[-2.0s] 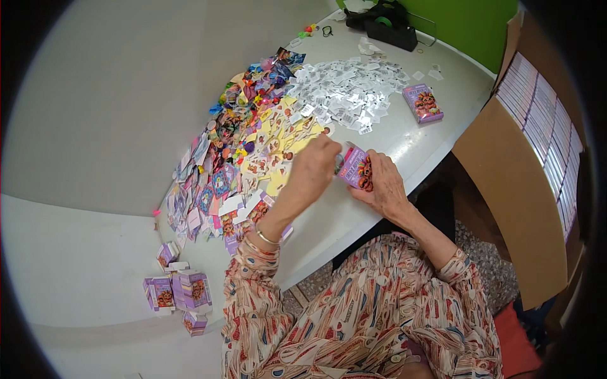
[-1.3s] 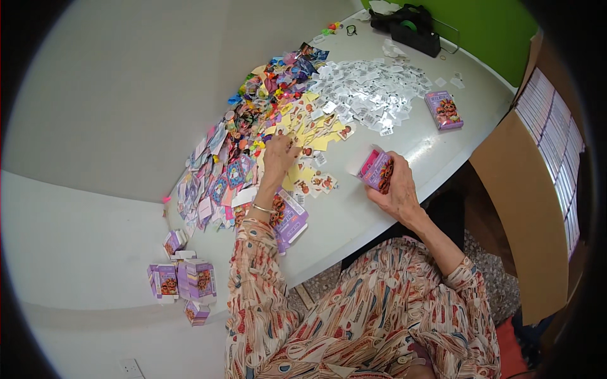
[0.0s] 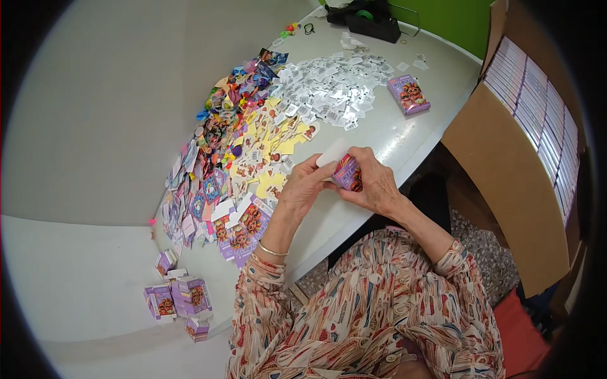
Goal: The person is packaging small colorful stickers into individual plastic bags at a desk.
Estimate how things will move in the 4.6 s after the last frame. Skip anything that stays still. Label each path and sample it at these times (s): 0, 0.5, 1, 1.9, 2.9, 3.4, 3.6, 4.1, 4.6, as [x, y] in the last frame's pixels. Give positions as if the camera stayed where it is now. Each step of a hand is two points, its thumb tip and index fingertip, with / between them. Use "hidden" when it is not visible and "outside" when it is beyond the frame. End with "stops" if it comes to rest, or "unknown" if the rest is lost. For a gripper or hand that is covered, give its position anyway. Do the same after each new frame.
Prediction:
purple cartoon box: [347, 172] [348, 174] [348, 177] [363, 140] [375, 141] stops
purple cartoon box: [254, 220] [254, 220] [254, 220] [259, 225] [321, 185] [336, 198] [339, 206] [345, 201] [343, 208]
left hand: [331, 161]/[336, 152] [340, 173]/[339, 155] [335, 170]/[337, 158] [277, 231]/[251, 207] [305, 196]/[295, 178] [320, 205]/[319, 182] [328, 213]/[324, 169] [331, 204]/[326, 176] [322, 194]/[326, 187]
right hand: [343, 192]/[350, 148] [345, 190]/[350, 149] [346, 197]/[352, 150] [349, 167]/[361, 123] [324, 206]/[331, 177] [334, 212]/[328, 192] [341, 221]/[335, 203] [340, 213]/[337, 197] [341, 221]/[342, 204]

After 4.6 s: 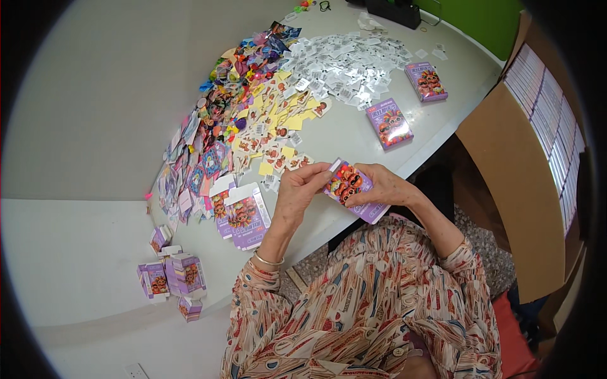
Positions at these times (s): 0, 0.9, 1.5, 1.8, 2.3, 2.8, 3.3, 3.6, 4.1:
purple cartoon box: [355, 190] [357, 177] [366, 169] [356, 169] [350, 171] [349, 173] [347, 172] [328, 182] [335, 176]
yellow-backed sticker: [266, 169] [266, 169] [266, 169] [266, 169] [266, 169] [263, 170] [256, 169] [294, 178] hidden
left hand: [329, 174]/[333, 167] [336, 178]/[342, 170] [277, 181]/[269, 177] [259, 170]/[260, 172] [268, 166]/[260, 161] [265, 167]/[258, 166] [258, 166]/[255, 164] [300, 169]/[297, 166] [267, 160]/[261, 161]
right hand: [347, 204]/[348, 186] [354, 208]/[355, 148] [360, 194]/[367, 153] [354, 194]/[364, 149] [348, 196]/[359, 146] [348, 196]/[358, 145] [346, 197]/[354, 147] [336, 204]/[339, 159] [339, 200]/[346, 158]

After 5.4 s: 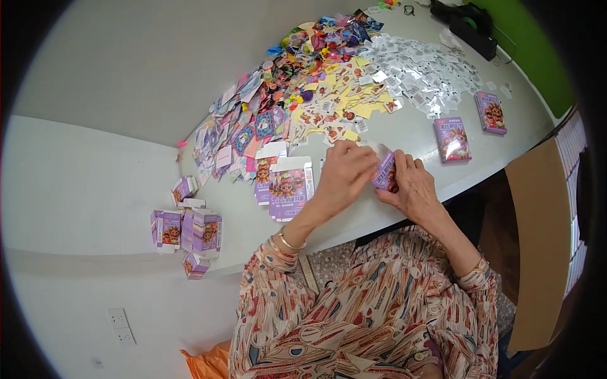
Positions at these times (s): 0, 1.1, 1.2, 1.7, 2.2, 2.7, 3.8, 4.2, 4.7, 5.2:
purple cartoon box: [385, 172] [395, 164] [394, 162] [402, 157] [403, 155] [398, 154] [394, 152] [398, 149] [397, 156] [400, 156]
pink and blue card packet: [265, 125] [378, 149] [384, 154] [400, 148] hidden hidden hidden hidden hidden hidden
small purple toy: [307, 96] [307, 96] [307, 96] [307, 96] [305, 92] [400, 136] hidden hidden hidden hidden
left hand: [366, 168]/[370, 159] [360, 155]/[371, 140] [371, 159]/[384, 142] [386, 141]/[391, 130] [307, 93]/[300, 85] [391, 142]/[399, 127] [288, 104]/[285, 102] [386, 139]/[386, 130] [389, 149]/[390, 141] [393, 151]/[395, 140]
right hand: [384, 196]/[396, 157] [387, 182]/[409, 145] [387, 183]/[408, 145] [390, 177]/[416, 142] [388, 173]/[416, 141] [387, 170]/[412, 137] [387, 171]/[414, 139] [386, 172]/[418, 127] [390, 174]/[407, 130] [388, 172]/[411, 128]

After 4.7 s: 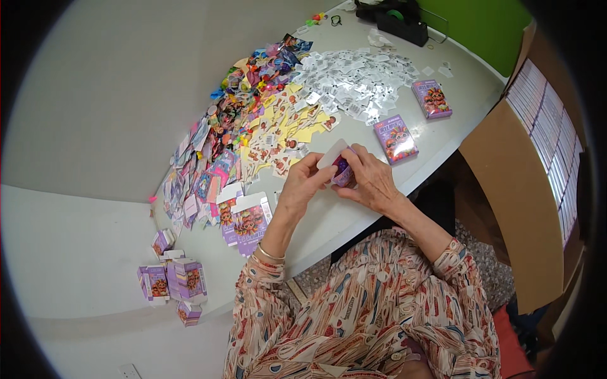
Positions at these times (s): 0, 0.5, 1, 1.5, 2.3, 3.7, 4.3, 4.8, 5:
purple cartoon box: [342, 171] [345, 171] [347, 178] [351, 183] [357, 188] [363, 179] [370, 178] [379, 180] [397, 141]
left hand: [331, 167]/[333, 159] [336, 169]/[336, 157] [335, 170]/[338, 161] [341, 186]/[339, 169] [344, 184]/[345, 171] [345, 175]/[345, 162] [352, 159]/[356, 149] [359, 176]/[360, 155] [321, 185]/[305, 161]
right hand: [341, 190]/[345, 144] [338, 189]/[350, 140] [342, 197]/[353, 149] [343, 200]/[351, 152] [347, 197]/[352, 165] [372, 160]/[369, 144] [374, 169]/[371, 150] [382, 167]/[380, 150] [402, 130]/[405, 118]

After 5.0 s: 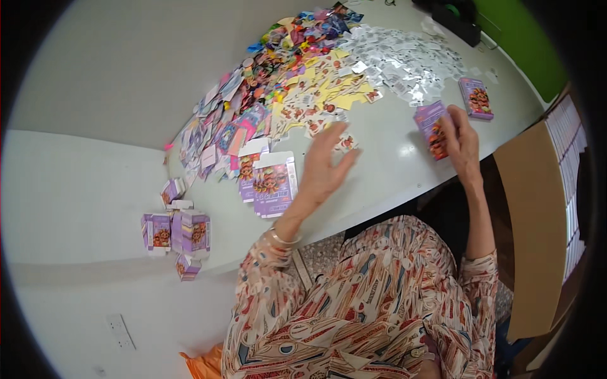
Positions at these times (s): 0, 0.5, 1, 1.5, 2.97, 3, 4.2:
purple cartoon box: [274, 185] [284, 194] [290, 193] [375, 153] [385, 175] [385, 174] [396, 185]
left hand: [356, 155]/[344, 127] [294, 165]/[286, 153] [289, 183]/[283, 174] [358, 143]/[354, 135] [363, 167]/[367, 133] [363, 166]/[366, 132] [375, 173]/[380, 156]
right hand: [444, 121]/[448, 110] [369, 167]/[380, 143] [335, 202]/[349, 172] [360, 179]/[393, 138] [370, 195]/[378, 165] [371, 194]/[377, 164] [386, 200]/[393, 167]

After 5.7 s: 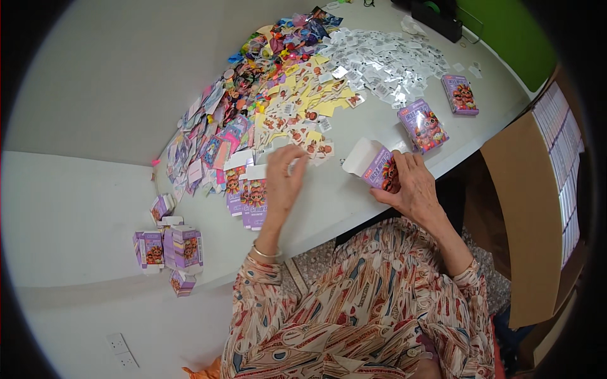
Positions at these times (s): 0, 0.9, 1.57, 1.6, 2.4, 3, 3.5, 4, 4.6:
purple cartoon box: [381, 171] [370, 173] [376, 174] [378, 173] [375, 171] [365, 163] [362, 157] [368, 160] [366, 161]
left hand: [310, 166]/[305, 159] [351, 164]/[349, 159] [327, 150]/[331, 142] [320, 144]/[323, 136] [317, 128]/[315, 124] [337, 144]/[342, 141] [276, 84]/[269, 82] [228, 109]/[225, 107] [233, 127]/[227, 124]
right hand: [378, 193]/[394, 153] [367, 196]/[384, 156] [368, 196]/[388, 156] [369, 194]/[390, 155] [368, 192]/[391, 152] [357, 182]/[377, 144] [353, 177]/[371, 141] [361, 180]/[377, 144] [357, 183]/[374, 145]

